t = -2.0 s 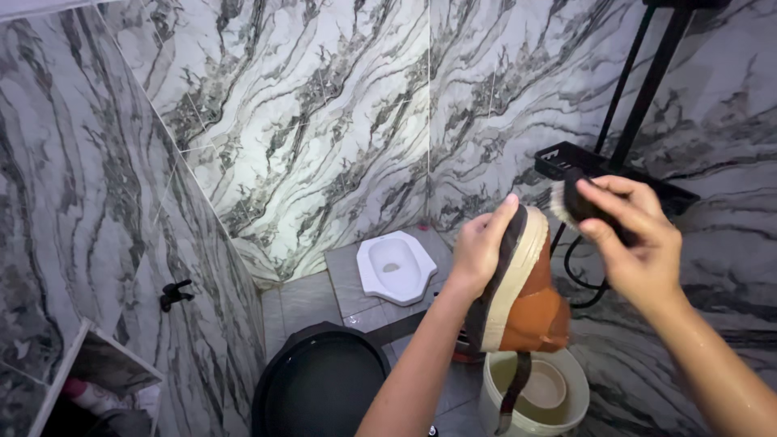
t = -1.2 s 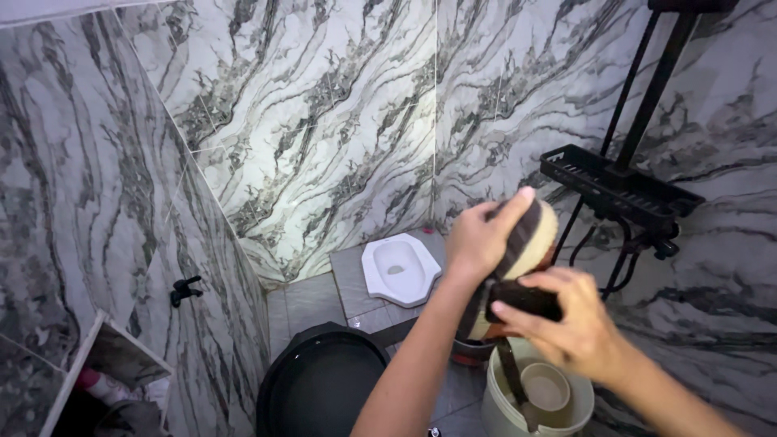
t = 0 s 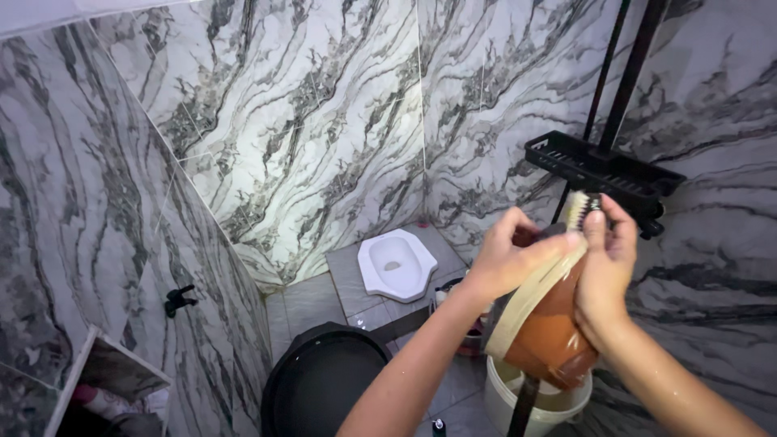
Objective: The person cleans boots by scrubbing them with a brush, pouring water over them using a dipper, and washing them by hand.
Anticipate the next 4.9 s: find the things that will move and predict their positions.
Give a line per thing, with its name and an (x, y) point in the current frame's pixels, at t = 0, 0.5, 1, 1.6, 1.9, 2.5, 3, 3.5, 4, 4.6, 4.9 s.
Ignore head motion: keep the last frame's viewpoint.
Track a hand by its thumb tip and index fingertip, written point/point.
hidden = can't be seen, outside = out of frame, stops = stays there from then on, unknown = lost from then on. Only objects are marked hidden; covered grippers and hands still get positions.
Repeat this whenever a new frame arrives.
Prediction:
brown leather boot with cream sole: (544, 313) (550, 290) (517, 299) (495, 316) (482, 297) (480, 296) (467, 283) (494, 284) (571, 227) (547, 230) (531, 224)
black scrub brush with pale bristles: (585, 216) (606, 212) (554, 242) (493, 232) (540, 250) (531, 242) (554, 283) (561, 301) (639, 276) (637, 260) (624, 251)
left hand: (566, 245)/(533, 240) (576, 276)/(571, 223) (532, 275)/(521, 237) (464, 284)/(487, 246) (437, 269)/(457, 224) (446, 255)/(462, 219) (409, 255)/(434, 213) (437, 237)/(462, 189) (532, 270)/(526, 249) (519, 271)/(519, 263) (511, 260)/(503, 256)
right hand: (596, 216)/(598, 201) (621, 208)/(631, 178) (565, 258)/(540, 240) (514, 264)/(494, 234) (540, 270)/(540, 234) (534, 268)/(530, 244) (564, 279)/(556, 253) (549, 313)/(545, 272) (601, 288)/(634, 233) (585, 282)/(635, 224) (571, 278)/(620, 220)

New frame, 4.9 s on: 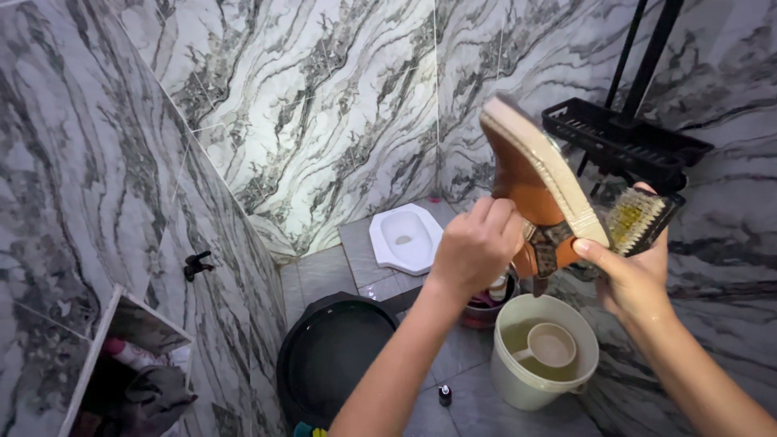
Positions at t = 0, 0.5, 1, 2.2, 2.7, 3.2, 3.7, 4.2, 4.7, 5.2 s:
brown leather boot with cream sole: (540, 194) (537, 192) (531, 192) (524, 198) (516, 200) (515, 201) (528, 198) (530, 194) (524, 191) (517, 193)
black scrub brush with pale bristles: (637, 222) (626, 225) (617, 223) (614, 225) (607, 221) (604, 219) (615, 225) (617, 221) (612, 218) (606, 217)
left hand: (518, 229)/(510, 225) (505, 229)/(508, 219) (503, 227)/(498, 226) (498, 240)/(502, 229) (496, 237)/(492, 229) (493, 232)/(490, 234) (498, 224)/(496, 220) (496, 219)/(504, 219) (502, 229)/(508, 223) (508, 227)/(506, 224)
right hand: (580, 249)/(635, 190) (580, 239)/(625, 191) (572, 239)/(611, 189) (571, 237)/(608, 193) (562, 238)/(604, 191) (560, 242)/(599, 194) (576, 231)/(598, 196) (576, 224)/(598, 194) (572, 222)/(600, 193) (562, 229)/(594, 194)

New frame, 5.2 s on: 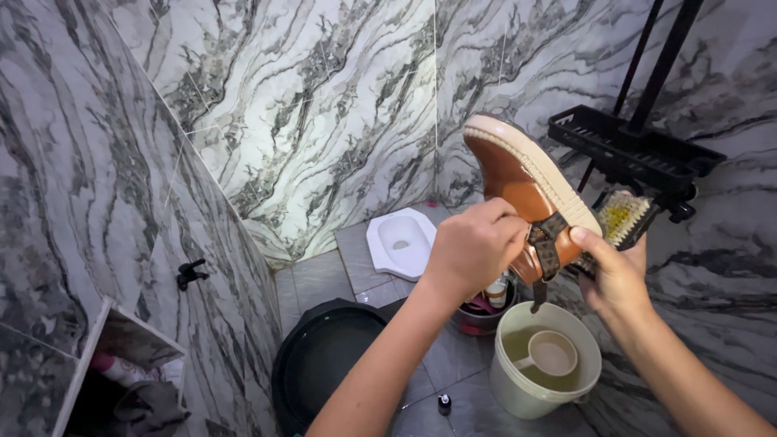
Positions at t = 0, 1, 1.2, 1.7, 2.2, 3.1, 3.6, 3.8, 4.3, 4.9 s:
brown leather boot with cream sole: (531, 198) (543, 188) (543, 181) (511, 173) (500, 192) (493, 230) (498, 248) (492, 250) (519, 254) (509, 261)
black scrub brush with pale bristles: (622, 223) (632, 219) (630, 222) (596, 232) (526, 222) (512, 254) (519, 314) (574, 275) (571, 258) (555, 256)
left hand: (523, 234)/(521, 231) (486, 246)/(507, 249) (512, 231)/(510, 240) (498, 228)/(484, 212) (486, 247)/(482, 217) (436, 251)/(476, 241) (418, 257)/(467, 254) (438, 253)/(463, 237) (508, 265)/(470, 263) (516, 285)/(490, 231)
right hand: (576, 235)/(609, 199) (589, 223)/(613, 191) (588, 223)/(615, 197) (601, 219)/(613, 189) (523, 262)/(520, 221) (502, 308)/(494, 270) (510, 340)/(494, 305) (564, 279)/(581, 241) (553, 253)/(544, 249) (558, 230)/(531, 253)

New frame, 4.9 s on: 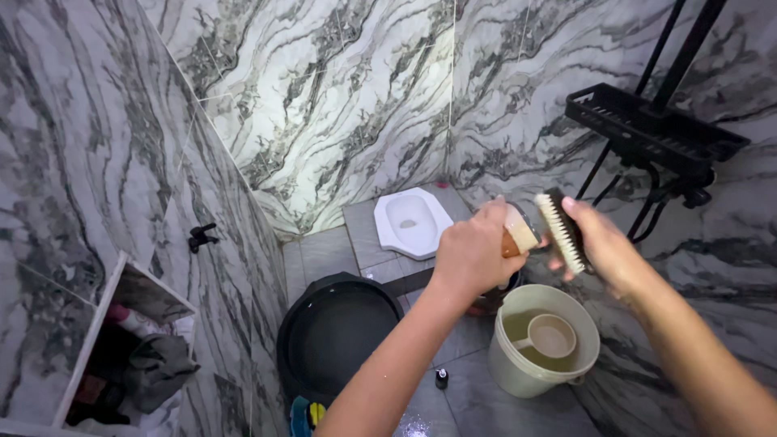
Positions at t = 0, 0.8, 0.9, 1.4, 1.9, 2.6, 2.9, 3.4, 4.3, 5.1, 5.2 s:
brown leather boot with cream sole: (515, 233) (499, 216) (495, 200) (484, 201) (480, 203) (484, 216) (486, 207) (475, 198) (473, 187) (475, 209) (482, 211)
black scrub brush with pale bristles: (562, 231) (577, 228) (539, 223) (560, 218) (541, 204) (509, 194) (527, 201) (531, 182) (523, 176) (609, 188) (603, 185)
left hand: (521, 257)/(498, 202) (505, 242)/(486, 197) (515, 232)/(491, 188) (491, 222)/(472, 182) (496, 206)/(459, 169) (514, 215)/(481, 181) (520, 218)/(488, 183) (484, 199)/(471, 175) (481, 189)/(467, 169) (439, 207)/(435, 196) (435, 208)/(436, 196)
right hand: (568, 205)/(538, 228) (567, 236)/(582, 199) (538, 236)/(561, 183) (546, 221)/(557, 184) (527, 230)/(536, 194) (515, 226)/(513, 198) (522, 223)/(531, 190) (524, 211)/(528, 175) (513, 206)/(516, 176) (611, 177)/(616, 150) (617, 166)/(594, 159)

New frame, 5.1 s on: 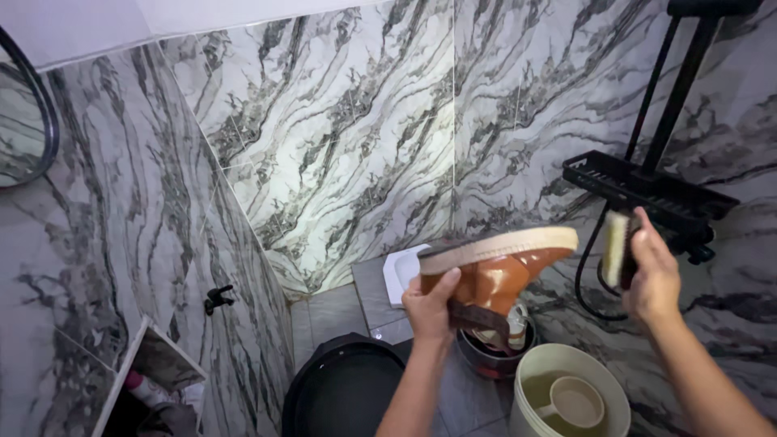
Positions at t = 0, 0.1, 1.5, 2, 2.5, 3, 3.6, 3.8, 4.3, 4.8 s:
brown leather boot with cream sole: (492, 273) (499, 274) (498, 304) (528, 317) (530, 314) (553, 331) (523, 351) (512, 346) (497, 362) (451, 422)
black scrub brush with pale bristles: (620, 250) (614, 247) (539, 279) (545, 249) (550, 241) (537, 251) (525, 302) (556, 341) (543, 318) outside
left hand: (456, 272)/(451, 260) (452, 272)/(452, 259) (457, 232)/(480, 237) (483, 235)/(499, 232) (516, 239)/(515, 234) (580, 351)/(532, 249) (483, 309)/(506, 271) (470, 317)/(505, 279) (465, 335)/(490, 309) (435, 400)/(426, 385)
right hand: (621, 240)/(622, 214) (626, 230)/(602, 222) (533, 307)/(524, 267) (540, 279)/(534, 235) (546, 258)/(546, 215) (531, 260)/(509, 233) (526, 319)/(517, 282) (551, 359)/(543, 322) (529, 316)/(530, 293) (503, 433)/(493, 436)

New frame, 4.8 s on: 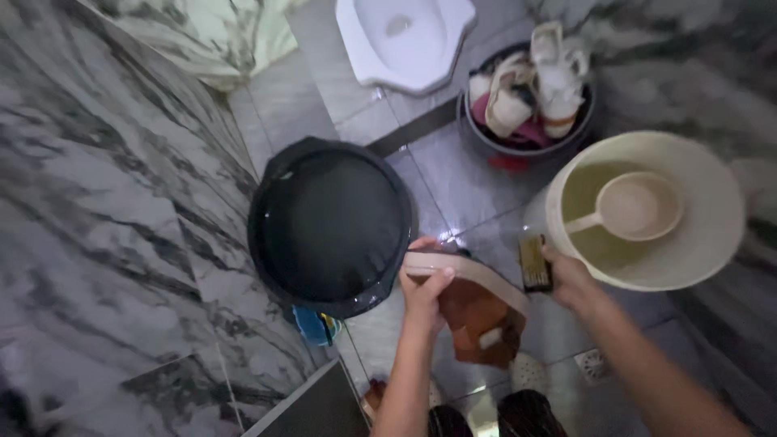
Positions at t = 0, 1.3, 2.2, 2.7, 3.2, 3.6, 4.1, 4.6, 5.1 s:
brown leather boot with cream sole: (476, 303) (507, 272) (489, 256) (482, 248) (452, 249) (444, 252) (476, 220) (480, 214) (520, 166)
black scrub brush with pale bristles: (534, 263) (469, 214) stops
cream plastic water dipper: (637, 206) (574, 232) (494, 184) (491, 174) (510, 191) (491, 204) (601, 201) (622, 216) (622, 216)
left hand: (448, 274)/(433, 242) (499, 253)/(478, 242) (491, 238)/(495, 227) (476, 228)/(458, 219) (431, 261)/(419, 246) (430, 259)/(418, 244) (473, 238)/(468, 211) (484, 281)/(497, 258) (472, 371)/(552, 333)
right hand: (545, 246)/(529, 247) (600, 259)/(606, 266) (489, 249)/(503, 221) (495, 227)/(503, 217) (518, 246)/(527, 245) (509, 257)/(520, 248) (567, 250)/(563, 251) (525, 251)/(521, 237) (501, 207)/(528, 145)

